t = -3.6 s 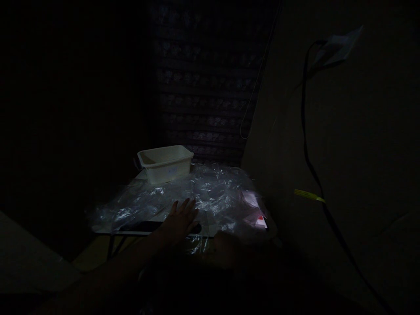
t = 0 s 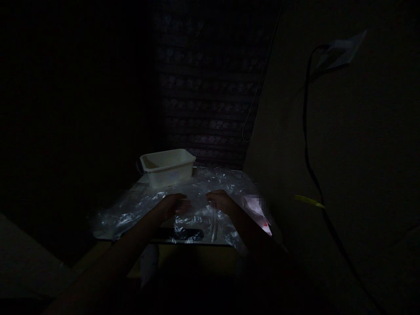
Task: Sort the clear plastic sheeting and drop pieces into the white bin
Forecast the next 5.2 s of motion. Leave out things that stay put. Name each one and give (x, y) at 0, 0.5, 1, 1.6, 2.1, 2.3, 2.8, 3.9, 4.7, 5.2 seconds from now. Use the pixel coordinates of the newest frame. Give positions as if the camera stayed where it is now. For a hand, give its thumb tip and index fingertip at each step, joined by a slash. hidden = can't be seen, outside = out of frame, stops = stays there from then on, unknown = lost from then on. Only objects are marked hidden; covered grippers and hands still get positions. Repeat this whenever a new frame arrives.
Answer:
clear plastic sheet: (195, 218) (195, 219) (194, 216) (192, 214) (192, 204) (193, 204) (194, 209) (196, 207) (190, 206) (190, 205)
left hand: (186, 198)/(188, 198) (185, 198)/(185, 197) (184, 194)/(183, 191) (178, 208)/(181, 201) (178, 199)/(181, 192) (178, 198)/(181, 189) (184, 199)/(184, 196) (185, 204)/(182, 203) (177, 206)/(175, 207) (177, 208)/(173, 207)
right hand: (206, 196)/(209, 198) (207, 198)/(209, 200) (212, 199)/(209, 198) (210, 198)/(207, 196) (212, 198)/(209, 189) (208, 200)/(205, 191) (209, 201)/(206, 198) (213, 196)/(212, 201) (206, 204)/(208, 204) (208, 205)/(208, 205)

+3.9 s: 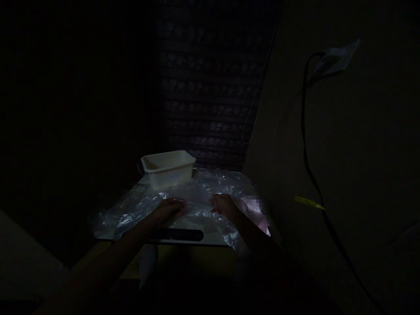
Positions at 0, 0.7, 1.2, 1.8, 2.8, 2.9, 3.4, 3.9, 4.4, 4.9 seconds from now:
clear plastic sheet: (196, 207) (190, 207) (190, 206) (192, 207) (193, 206) (193, 206) (191, 205) (192, 215) (194, 189) (182, 198)
left hand: (185, 204)/(182, 203) (177, 206)/(175, 207) (178, 208)/(173, 207) (180, 207)/(179, 209) (179, 212)/(174, 207) (178, 214)/(176, 205) (178, 205)/(179, 203) (181, 213)/(181, 204) (182, 184)/(179, 176) (170, 184)/(184, 185)
right hand: (213, 197)/(212, 202) (206, 205)/(208, 205) (208, 206)/(208, 206) (207, 204)/(207, 204) (209, 204)/(210, 203) (207, 204)/(209, 202) (205, 203)/(205, 198) (205, 205)/(206, 205) (207, 184)/(204, 182) (193, 215)/(177, 206)

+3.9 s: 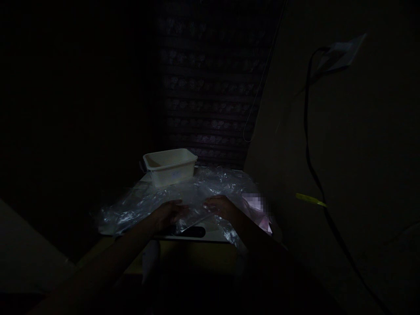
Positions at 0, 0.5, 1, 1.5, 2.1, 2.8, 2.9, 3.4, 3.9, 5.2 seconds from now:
clear plastic sheet: (194, 212) (196, 186) (184, 195) (190, 199) (194, 204) (196, 198) (196, 197) (194, 195) (195, 196) (195, 189)
left hand: (183, 210)/(183, 201) (183, 182)/(181, 173) (172, 181)/(185, 183) (181, 182)/(196, 187) (186, 193)/(190, 191) (186, 194)/(190, 190) (185, 196)/(189, 190) (180, 189)/(186, 190) (186, 196)/(184, 192) (181, 188)/(183, 189)
right hand: (207, 202)/(208, 202) (209, 181)/(205, 179) (195, 211)/(179, 203) (202, 194)/(202, 198) (207, 191)/(209, 193) stops

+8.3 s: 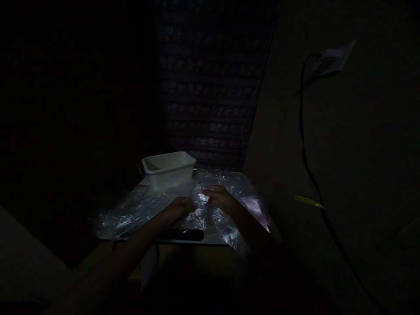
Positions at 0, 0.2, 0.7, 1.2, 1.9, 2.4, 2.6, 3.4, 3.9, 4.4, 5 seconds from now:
clear plastic sheet: (199, 204) (196, 199) (195, 197) (197, 193) (196, 202) (198, 196) (194, 193) (198, 198) (195, 191) (193, 198) (193, 200)
left hand: (198, 206)/(199, 208) (196, 200)/(198, 199) (192, 196)/(193, 198) (191, 196)/(192, 197) (187, 196)/(191, 196) (193, 196)/(189, 201) (190, 193)/(186, 198) (199, 200)/(198, 203) (192, 196)/(190, 195) (187, 190)/(187, 196) (189, 191)/(190, 196)

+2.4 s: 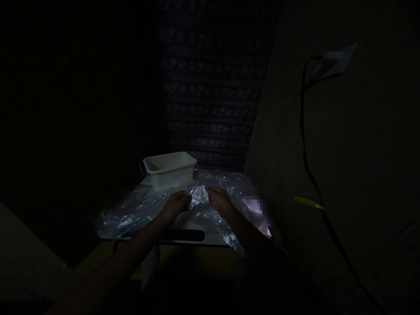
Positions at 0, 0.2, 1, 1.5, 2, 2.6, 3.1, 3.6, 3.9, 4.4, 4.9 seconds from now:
left hand: (194, 196)/(190, 201) (191, 193)/(187, 198) (199, 200)/(199, 203) (193, 196)/(191, 195) (188, 190)/(188, 197) (190, 192)/(191, 196) (189, 192)/(190, 193) (187, 190)/(188, 194) (185, 190)/(186, 192) (188, 191)/(184, 180) (191, 193)/(189, 194)
right hand: (207, 188)/(207, 192) (202, 195)/(204, 196) (203, 189)/(205, 193) (204, 188)/(202, 193) (198, 193)/(205, 201) (198, 193)/(202, 201) (202, 193)/(201, 195) (201, 194)/(200, 197) (198, 198)/(199, 200) (204, 191)/(203, 192) (201, 193)/(199, 192)

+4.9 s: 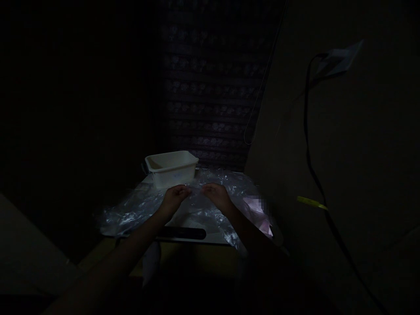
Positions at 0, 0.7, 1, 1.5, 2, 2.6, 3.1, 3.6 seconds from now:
right hand: (203, 191)/(201, 191) (201, 193)/(200, 195) (201, 194)/(200, 196) (204, 189)/(203, 193) (205, 188)/(206, 195) (203, 189)/(203, 195) (202, 191)/(201, 194) (201, 196)/(205, 201)

